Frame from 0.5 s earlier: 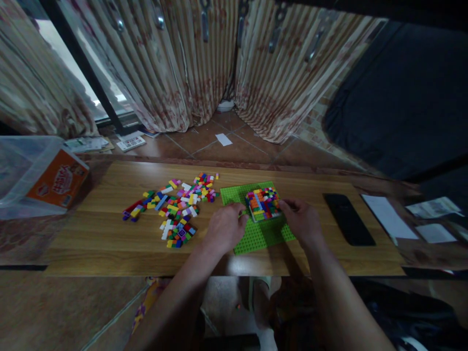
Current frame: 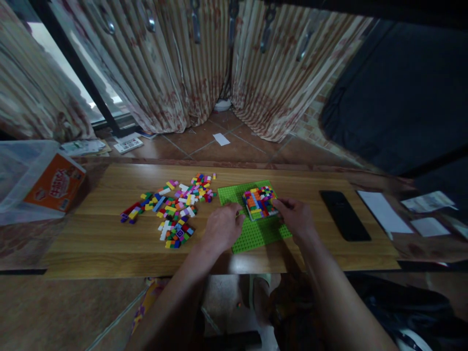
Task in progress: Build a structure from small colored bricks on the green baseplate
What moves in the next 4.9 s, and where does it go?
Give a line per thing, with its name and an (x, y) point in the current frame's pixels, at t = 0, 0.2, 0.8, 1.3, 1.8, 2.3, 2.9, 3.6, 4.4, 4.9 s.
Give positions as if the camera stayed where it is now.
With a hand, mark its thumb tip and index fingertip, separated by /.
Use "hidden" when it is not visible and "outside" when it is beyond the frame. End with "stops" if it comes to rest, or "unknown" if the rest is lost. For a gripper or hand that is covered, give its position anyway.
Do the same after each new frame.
small magenta brick: hidden hidden hidden hidden hidden (253, 209) (260, 209) (279, 206) stops
left hand: (241, 216)/(242, 215) (238, 216)/(240, 213) (200, 202)/(205, 202) (206, 202)/(207, 195) (210, 210)/(210, 204) (255, 213)/(255, 210) (261, 211)/(258, 211) (254, 209)/(254, 213) (253, 211)/(253, 216) (251, 212)/(252, 218)
right hand: (272, 200)/(272, 203) (272, 200)/(272, 204) (300, 187)/(291, 194) (291, 188)/(283, 194) (290, 188)/(282, 194) (252, 218)/(246, 203) (259, 214)/(250, 206) (283, 208)/(279, 207) (277, 208)/(275, 207) (275, 208)/(276, 208)

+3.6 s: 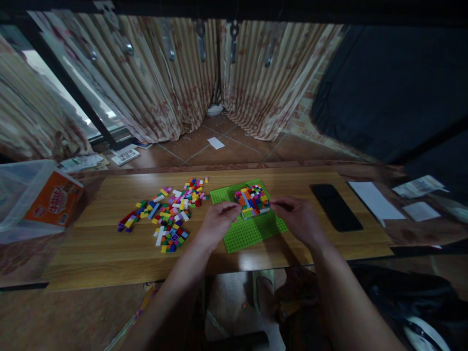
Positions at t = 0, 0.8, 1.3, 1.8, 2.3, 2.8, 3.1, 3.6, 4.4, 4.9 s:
small pink brick: hidden hidden hidden hidden hidden hidden hidden (198, 200) (283, 200) (272, 207)
left hand: (243, 208)/(244, 212) (241, 210)/(243, 215) (240, 211)/(242, 216) (240, 213)/(242, 216) (208, 199)/(211, 201) (184, 202)/(190, 200) (186, 206)/(191, 203) (188, 206)/(192, 204) (225, 207)/(227, 206) (234, 213)/(236, 212)
right hand: (272, 205)/(269, 204) (267, 205)/(265, 205) (264, 206)/(267, 206) (261, 206)/(268, 205) (284, 189)/(289, 191) (233, 207)/(229, 208) (212, 209)/(206, 205) (204, 203)/(198, 199) (283, 200)/(278, 198) (274, 208)/(270, 206)

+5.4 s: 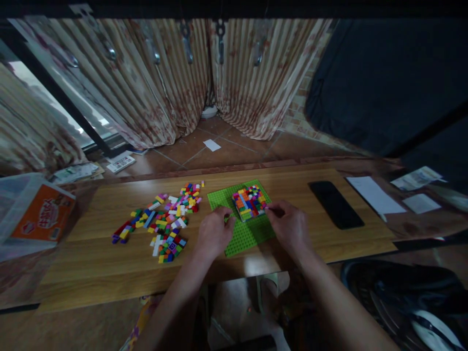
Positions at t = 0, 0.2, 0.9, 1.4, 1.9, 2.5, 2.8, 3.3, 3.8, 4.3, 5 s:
small red brick: hidden hidden hidden hidden hidden (201, 205) (236, 218) (277, 203) (273, 200) (269, 205) (268, 205)
left hand: (232, 218)/(233, 215) (231, 218)/(232, 215) (232, 219)/(234, 217) (223, 215)/(224, 213) (184, 216)/(190, 211) (203, 212)/(203, 206) (235, 226)/(241, 220) (247, 218)/(248, 210) (241, 215)/(238, 205) stops
right hand: (268, 209)/(266, 209) (268, 209)/(266, 210) (266, 210)/(264, 210) (277, 207)/(273, 203) (250, 212)/(243, 209) (239, 214)/(233, 210) (234, 219)/(227, 219) (278, 205)/(272, 204) (275, 201)/(269, 199) (272, 207)/(267, 205) (271, 205)/(264, 205)

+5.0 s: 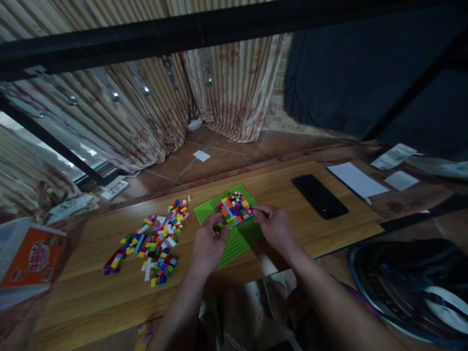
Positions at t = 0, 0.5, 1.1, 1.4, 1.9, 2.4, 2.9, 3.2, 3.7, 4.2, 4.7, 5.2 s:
small pale yellow brick: hidden hidden hidden hidden hidden hidden hidden (177, 233) (234, 202) (250, 204) stops
left hand: (227, 225)/(225, 217) (226, 226)/(226, 217) (227, 227)/(226, 218) (228, 227)/(227, 218) (224, 227)/(222, 217) (145, 220)/(144, 217) (137, 227)/(137, 224) (141, 229)/(141, 225) (170, 223)/(170, 218) (188, 218)/(188, 212) (184, 221)/(185, 216) (184, 222)/(186, 216)
right hand: (254, 210)/(249, 210) (255, 211)/(249, 212) (253, 209)/(251, 213) (253, 209)/(250, 214) (261, 200)/(258, 207) (203, 237)/(199, 237) (180, 235)/(175, 233) (179, 237)/(175, 238) (237, 207)/(233, 203) (248, 205)/(250, 203) stops

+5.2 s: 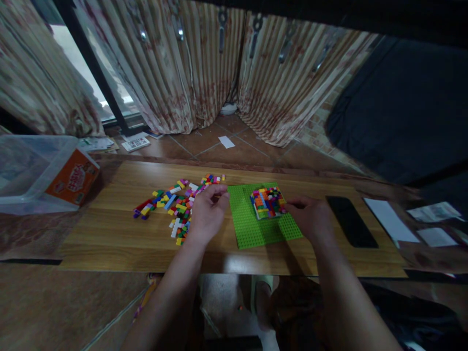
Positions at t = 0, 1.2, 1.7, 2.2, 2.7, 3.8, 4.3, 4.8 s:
left hand: (230, 194)/(231, 190) (234, 197)/(235, 194) (238, 210)/(237, 203) (246, 231)/(243, 225) (272, 257)/(263, 249) (277, 293)/(273, 288) outside/(268, 342) (297, 306)/(302, 302)
right hand: (287, 203)/(286, 205) (284, 202)/(282, 206) (293, 198)/(287, 206) (288, 191)/(280, 209) (286, 183)/(273, 197) (239, 206)/(234, 203) (209, 220)/(205, 215) (212, 197)/(209, 193)

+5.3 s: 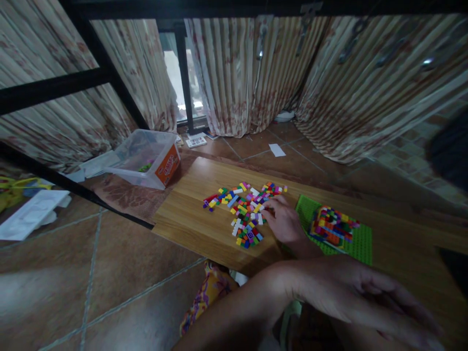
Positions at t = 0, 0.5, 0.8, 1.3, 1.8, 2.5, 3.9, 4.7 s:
small dark brick: hidden hidden hidden (245, 227) (315, 217) (325, 225) (348, 219) (343, 215)
left hand: outside/(437, 348) outside outside outside (338, 213)/(331, 204) (333, 229)/(324, 222) (328, 220)/(316, 218) (326, 223)/(319, 221)
right hand: (264, 209)/(262, 209) (257, 241)/(253, 236) (240, 246)/(237, 241) (243, 239)/(242, 240) (293, 219)/(283, 219) (322, 233)/(320, 226) (348, 220)/(348, 216) (345, 219)/(347, 209)

